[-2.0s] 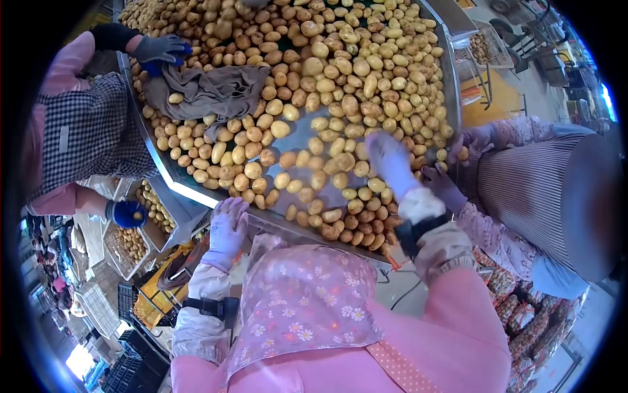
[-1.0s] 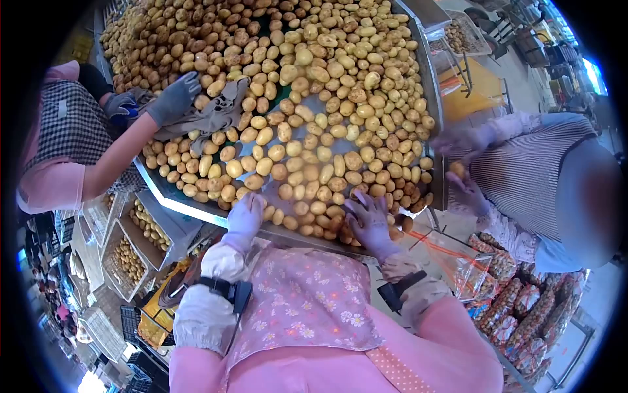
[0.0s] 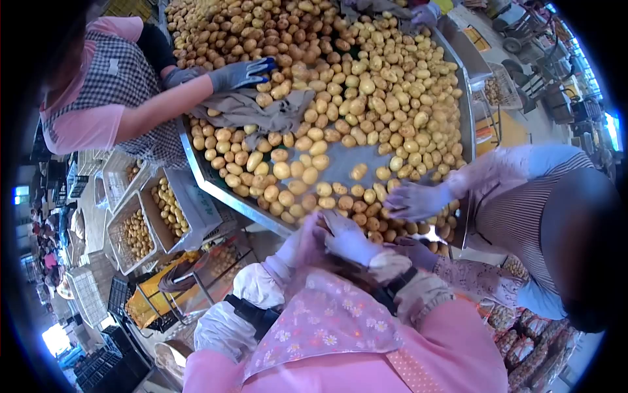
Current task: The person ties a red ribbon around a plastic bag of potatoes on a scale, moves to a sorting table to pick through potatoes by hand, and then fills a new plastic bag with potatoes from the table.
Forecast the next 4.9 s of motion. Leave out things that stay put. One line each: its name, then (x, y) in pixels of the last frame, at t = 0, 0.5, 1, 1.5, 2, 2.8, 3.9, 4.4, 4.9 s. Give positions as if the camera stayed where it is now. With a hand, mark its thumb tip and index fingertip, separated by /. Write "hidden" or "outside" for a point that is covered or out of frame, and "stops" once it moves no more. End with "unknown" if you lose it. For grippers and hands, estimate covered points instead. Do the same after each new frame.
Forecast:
small yellow potato: hidden hidden hidden hidden hidden (284, 240) (145, 327) hidden hidden
left hand: (309, 217)/(326, 230) (264, 170)/(257, 156) (344, 254)/(350, 242) (285, 219)/(284, 213) (309, 198)/(310, 185) (285, 227)/(287, 228) (146, 325)/(141, 320) (173, 300)/(173, 295) (307, 223)/(311, 205)
right hand: (317, 231)/(319, 214) (343, 95)/(348, 89) (370, 200)/(368, 185) (375, 251)/(370, 238) (363, 159)/(366, 138) (349, 209)/(355, 199) (327, 222)/(322, 202) (340, 233)/(338, 217) (415, 154)/(425, 142)

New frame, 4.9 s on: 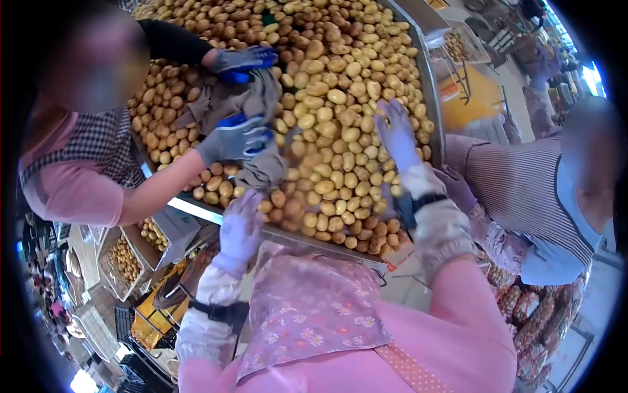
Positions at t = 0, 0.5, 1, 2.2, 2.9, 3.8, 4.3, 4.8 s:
clear plastic bag of potatoes with red trim: (395, 252) (395, 252) (395, 252) (395, 252) (395, 252) (395, 252) (403, 246) (366, 320)
metal bag-holder stand: (381, 279) (381, 279) (381, 279) (381, 279) (381, 279) (381, 279) (384, 245) (351, 304)
oval yellow potato: hidden hidden hidden (240, 285) hidden (312, 325) (371, 287) (321, 326)
round brownish potato: hidden hidden hidden (244, 259) (140, 307) hidden hidden hidden
left hand: (261, 217)/(261, 198) (317, 226)/(322, 205) (296, 231)/(300, 216) (223, 257)/(242, 243) (143, 312)/(147, 307) (315, 314)/(319, 311) (376, 274)/(377, 273) (326, 318)/(325, 320)
right hand: (368, 122)/(377, 107) (359, 232)/(361, 214) (323, 184)/(323, 174) (246, 272)/(232, 240) (311, 230)/(301, 216) (404, 304)/(411, 292) (423, 226)/(424, 224) (375, 319)/(375, 316)

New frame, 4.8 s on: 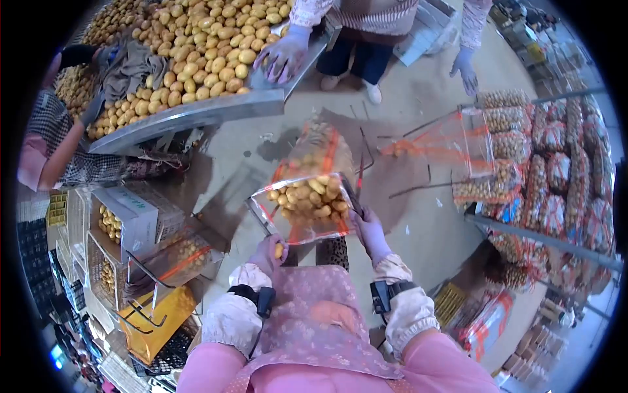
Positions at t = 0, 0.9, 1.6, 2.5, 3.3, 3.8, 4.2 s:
clear plastic bag of potatoes with red trim: (309, 195) (354, 242) (344, 254) (349, 247) stops
metal bag-holder stand: (306, 204) (354, 245) (346, 254) stops
oval yellow potato: (279, 251) (308, 262) (298, 278) hidden hidden hidden hidden
left hand: (281, 236)/(281, 239) (318, 252)/(314, 252) (303, 263)/(297, 261) (307, 262)/(300, 263) (307, 262)/(301, 265) (306, 262)/(300, 263) (309, 269)/(304, 265)
right hand: (349, 212)/(351, 213) (388, 261)/(390, 264) (331, 248)/(328, 239) (310, 239)/(317, 231) (319, 247)/(318, 238) (319, 267)/(319, 255) (320, 280)/(326, 255)

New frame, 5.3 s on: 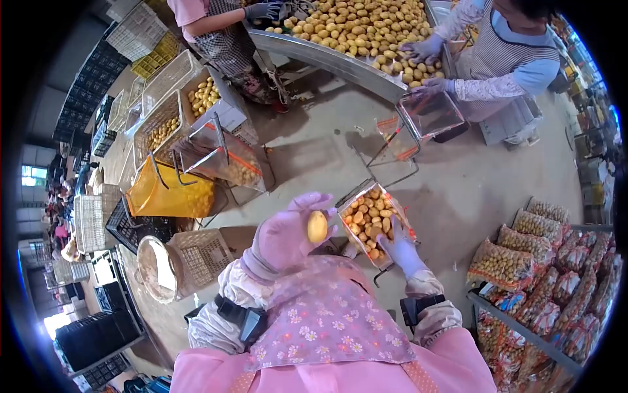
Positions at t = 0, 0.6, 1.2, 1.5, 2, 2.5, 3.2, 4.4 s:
metal bag-holder stand: (373, 224) (373, 224) (373, 224) (373, 224) (382, 211) (381, 206) (385, 211) (385, 219)
oval yellow potato: (317, 227) (343, 250) (383, 251) hidden hidden hidden hidden hidden
left hand: (297, 210)/(317, 195) (299, 247)/(320, 225) (305, 249)/(315, 244) (321, 238)/(323, 236) (363, 197)/(357, 189) (365, 196)/(358, 192) (360, 197)/(356, 192) (358, 195)/(353, 194)
right hand: (381, 233)/(390, 215) (345, 264)/(342, 231) (389, 235)/(376, 241) (399, 236)/(394, 236) (386, 205)/(388, 207) (391, 200)/(392, 204) (394, 222)/(395, 228) (345, 229)/(351, 220)

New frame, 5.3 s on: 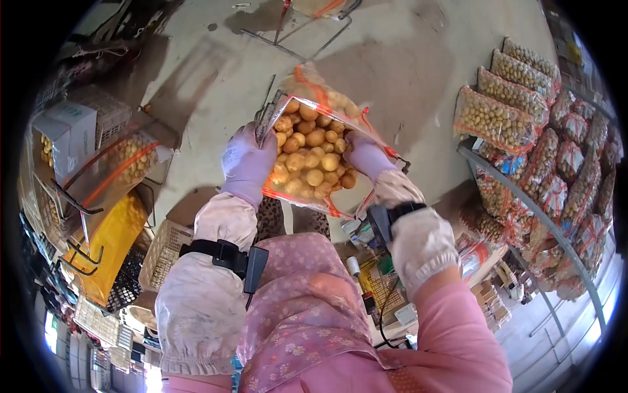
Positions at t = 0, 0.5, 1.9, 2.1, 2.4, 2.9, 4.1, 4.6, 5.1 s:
clear plastic bag of potatoes with red trim: (312, 149) (315, 138) (288, 113) (334, 148) (312, 145) (313, 149) (321, 146) stops
left hand: (271, 131)/(260, 128) (272, 134)/(262, 127) (257, 132)/(262, 130) (267, 134)/(267, 134) (274, 131)/(267, 130) (273, 135)/(261, 129) stops
right hand: (345, 153)/(349, 140) (297, 197)/(309, 159) unknown

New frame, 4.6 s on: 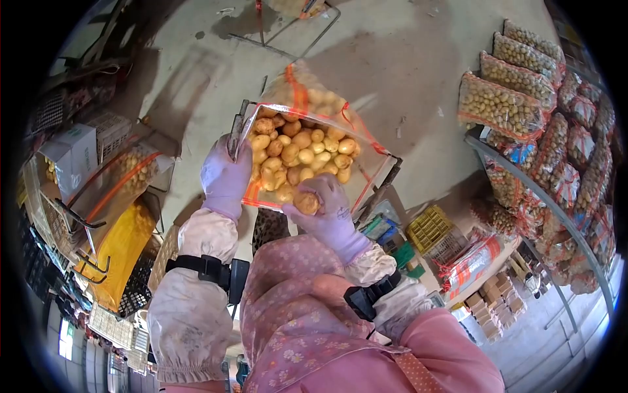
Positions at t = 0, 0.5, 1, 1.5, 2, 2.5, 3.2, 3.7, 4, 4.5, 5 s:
clear plastic bag of potatoes with red trim: (304, 149) (303, 149) (301, 148) (301, 147) (300, 148) (301, 149) (307, 132) (307, 134) (298, 153) (296, 152) (308, 151)
right hand: (291, 207)/(304, 185) (294, 203)/(303, 191) (309, 182)/(302, 196) (321, 170)/(296, 194) (314, 184)/(289, 200) (302, 206)/(288, 196) (251, 138)/(253, 135) (259, 143)/(265, 136) (328, 164)/(327, 152) (344, 211)/(341, 190) (385, 160)/(388, 155)

